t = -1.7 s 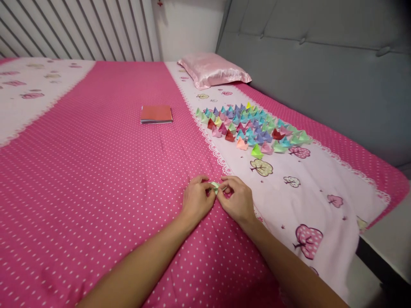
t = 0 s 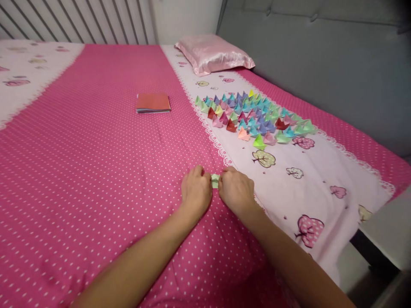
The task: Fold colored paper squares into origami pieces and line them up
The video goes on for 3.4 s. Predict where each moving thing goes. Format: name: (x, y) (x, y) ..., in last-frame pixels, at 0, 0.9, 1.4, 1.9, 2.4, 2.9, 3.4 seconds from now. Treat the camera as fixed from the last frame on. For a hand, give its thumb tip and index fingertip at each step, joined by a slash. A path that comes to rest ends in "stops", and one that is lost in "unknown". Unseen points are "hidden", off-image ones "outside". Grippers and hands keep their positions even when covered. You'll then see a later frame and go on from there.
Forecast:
light green origami boat: (215, 181) (219, 180) (214, 178) (227, 159) (230, 140) (231, 134) (221, 128)
right hand: (224, 180)/(222, 182) (223, 187)/(218, 176) (226, 182)/(219, 177) (236, 165)/(231, 165) (237, 143)/(231, 142) (236, 136)/(230, 134) (227, 132)/(221, 130)

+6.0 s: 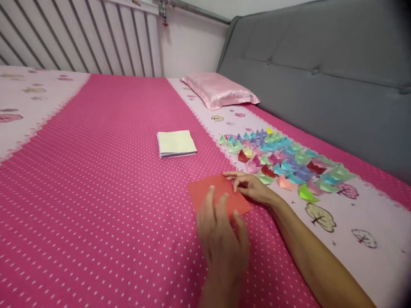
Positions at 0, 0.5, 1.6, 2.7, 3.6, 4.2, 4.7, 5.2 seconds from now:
red paper square: (217, 196) (218, 198) (216, 199) (213, 196) (210, 202) (214, 207) (216, 206) (217, 211)
left hand: (230, 213)/(225, 196) (218, 217)/(211, 195) (226, 209)/(203, 193) (218, 205)/(204, 188) (216, 218)/(210, 196) unknown
right hand: (235, 189)/(235, 194) (202, 222)/(190, 197) (222, 178)/(218, 167) (225, 195)/(221, 175) (206, 209)/(200, 189) (219, 187)/(221, 172) (227, 177)/(225, 182) (224, 186)/(218, 183)

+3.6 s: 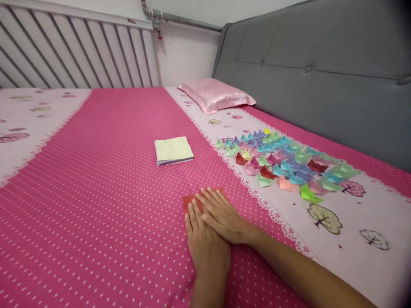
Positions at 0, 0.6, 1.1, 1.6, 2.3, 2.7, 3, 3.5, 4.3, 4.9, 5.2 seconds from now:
red paper square: (209, 208) (214, 213) (215, 212) (216, 217) (217, 217) (220, 207) (219, 219) (210, 217) (216, 216) (262, 287) (265, 291)
right hand: (203, 216)/(197, 195) (217, 192)/(219, 176) (224, 181)/(223, 186) (222, 191)/(216, 188) (223, 196)/(225, 195) (228, 196)/(233, 197) (229, 205)/(236, 207) (201, 225)/(191, 203) (233, 217)/(235, 192) (301, 299)/(277, 267) (306, 299)/(279, 264)

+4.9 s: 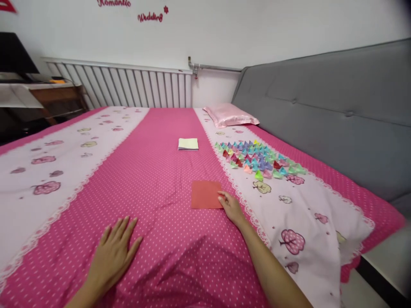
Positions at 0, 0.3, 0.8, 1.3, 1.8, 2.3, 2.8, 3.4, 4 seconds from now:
left hand: (137, 244)/(133, 222) (114, 245)/(108, 226) (113, 247)/(109, 228) (114, 246)/(110, 228) (114, 246)/(110, 229) (114, 245)/(112, 228) (115, 248)/(110, 231) (132, 255)/(116, 239) (132, 253)/(118, 239)

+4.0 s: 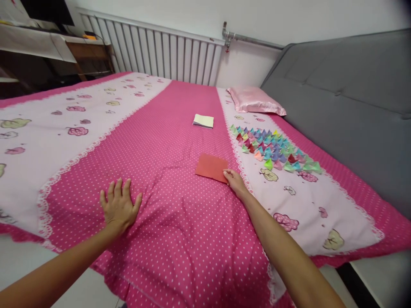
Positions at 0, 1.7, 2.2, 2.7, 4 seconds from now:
left hand: (138, 193)/(128, 181) (139, 194)/(131, 178) (138, 195)/(130, 180) (139, 196)/(131, 181) (146, 189)/(149, 177)
right hand: (224, 172)/(222, 171) (284, 279)/(258, 264) (254, 274)/(244, 260) unknown

